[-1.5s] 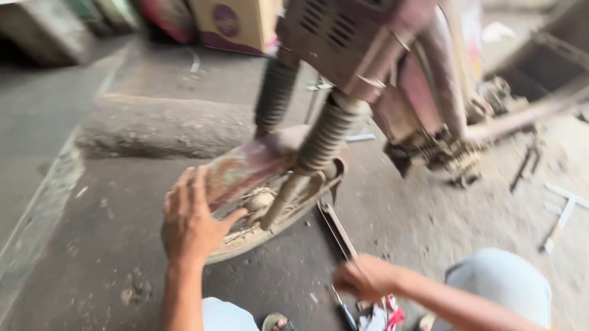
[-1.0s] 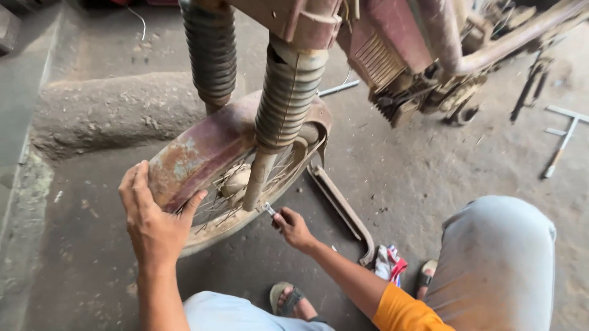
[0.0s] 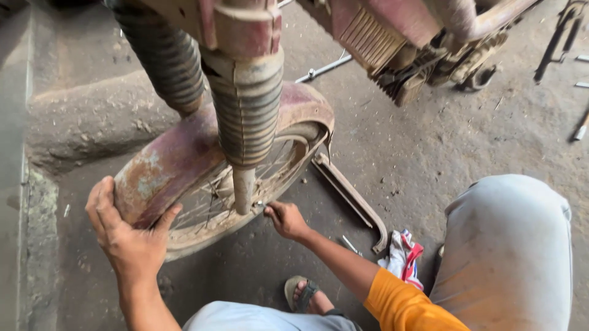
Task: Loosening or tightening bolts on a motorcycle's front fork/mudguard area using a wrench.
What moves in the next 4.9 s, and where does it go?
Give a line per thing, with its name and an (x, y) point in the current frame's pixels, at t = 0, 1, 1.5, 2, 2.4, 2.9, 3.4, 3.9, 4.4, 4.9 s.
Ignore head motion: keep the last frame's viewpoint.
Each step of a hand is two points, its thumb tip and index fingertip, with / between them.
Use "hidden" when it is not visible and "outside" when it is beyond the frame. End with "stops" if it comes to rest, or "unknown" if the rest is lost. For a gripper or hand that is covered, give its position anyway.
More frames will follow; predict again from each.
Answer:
small metal wrench: (264, 208) (269, 207) (269, 196) (268, 204) (266, 205) (267, 207) (267, 206) (270, 204) (275, 208) (280, 211)
right hand: (266, 208)/(268, 210) (275, 211)/(274, 208) (274, 202)/(271, 198) (276, 212)/(270, 202) (267, 214)/(265, 209) (272, 210)/(270, 204) (267, 205)/(274, 203) (272, 204)/(285, 200) (264, 214)/(274, 213) (283, 212)/(284, 209)

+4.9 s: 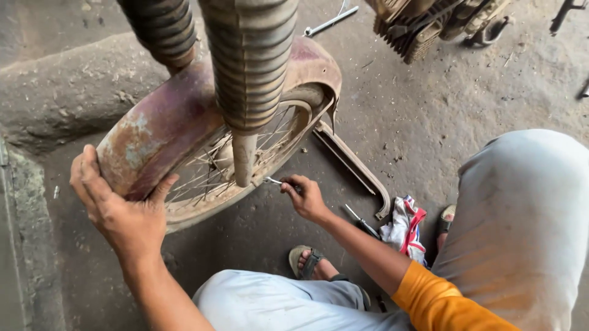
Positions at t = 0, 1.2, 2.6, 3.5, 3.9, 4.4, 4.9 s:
small metal wrench: (278, 183) (264, 173) stops
right hand: (281, 183)/(281, 181) (279, 176)/(268, 171) (270, 179)/(271, 175) (275, 189)/(268, 171) (268, 177)/(270, 179) (267, 181)/(268, 180) (263, 177)/(262, 177)

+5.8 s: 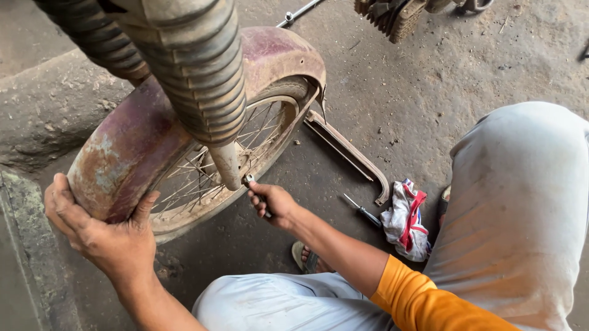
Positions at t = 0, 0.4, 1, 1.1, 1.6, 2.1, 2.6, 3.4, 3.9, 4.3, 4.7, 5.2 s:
right hand: (252, 183)/(253, 195) (252, 185)/(256, 192) (262, 189)/(262, 184) (259, 188)/(260, 187) (255, 181)/(261, 192) (255, 183)/(259, 184) (255, 176)/(259, 188) (255, 179)/(255, 191) (252, 186)/(256, 187) (253, 179)/(251, 195) (256, 179)/(252, 190) (253, 185)/(258, 199)

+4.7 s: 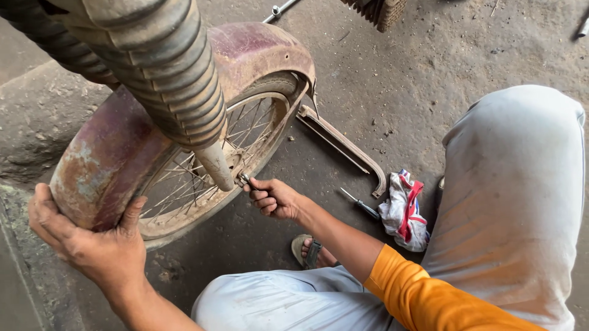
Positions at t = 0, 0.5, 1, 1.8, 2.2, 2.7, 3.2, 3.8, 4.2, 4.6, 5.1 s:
left hand: (152, 202)/(44, 193) (153, 209)/(49, 202) (155, 208)/(50, 201) (144, 209)/(34, 205) (151, 208)/(42, 203) (156, 203)/(50, 197) (154, 205)/(46, 198) (154, 209)/(46, 204) (152, 209)/(41, 208) (150, 208)/(41, 204) (154, 210)/(45, 205)
right hand: (253, 178)/(249, 189) (249, 184)/(255, 198) (253, 180)/(255, 191) (256, 201)/(258, 195) (252, 187)/(254, 187) (256, 180)/(257, 183) (254, 180)/(249, 174) (240, 233)/(237, 218) (255, 222)/(252, 216) (254, 186)/(252, 182) (253, 188)/(252, 183)

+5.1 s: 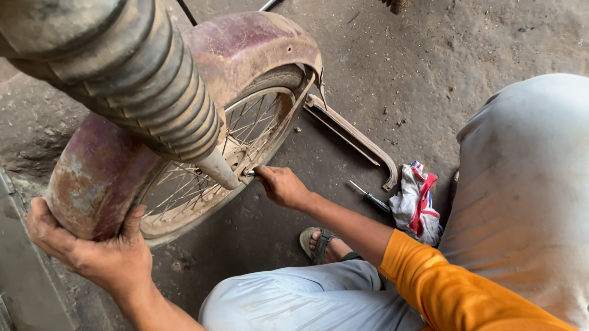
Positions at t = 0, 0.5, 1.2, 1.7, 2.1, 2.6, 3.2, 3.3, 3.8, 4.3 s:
small metal wrench: (254, 173) (254, 171) (259, 172) (256, 171) (274, 178) (249, 176) (256, 171) (256, 171) (255, 173) (271, 177)
right hand: (257, 177)/(256, 172) (268, 174)/(255, 166) (261, 178)/(261, 174) (256, 174)/(258, 174) (260, 183)/(265, 176) (254, 186)/(256, 175) (257, 175)/(259, 173) (256, 174)/(258, 173) (258, 178)/(258, 174) (262, 189)/(264, 185)

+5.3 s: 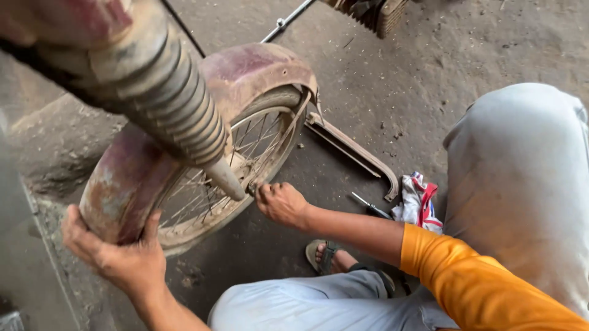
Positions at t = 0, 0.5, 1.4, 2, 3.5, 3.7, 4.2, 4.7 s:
small metal wrench: (255, 188) (253, 185) (255, 176) (257, 184) (260, 175) stops
right hand: (263, 202)/(259, 189) (261, 195)/(259, 180) (266, 189)/(261, 170) (258, 183)/(254, 194) (263, 178)/(263, 176) (267, 180)/(263, 175) (265, 179)/(263, 175) (260, 177)/(264, 175)

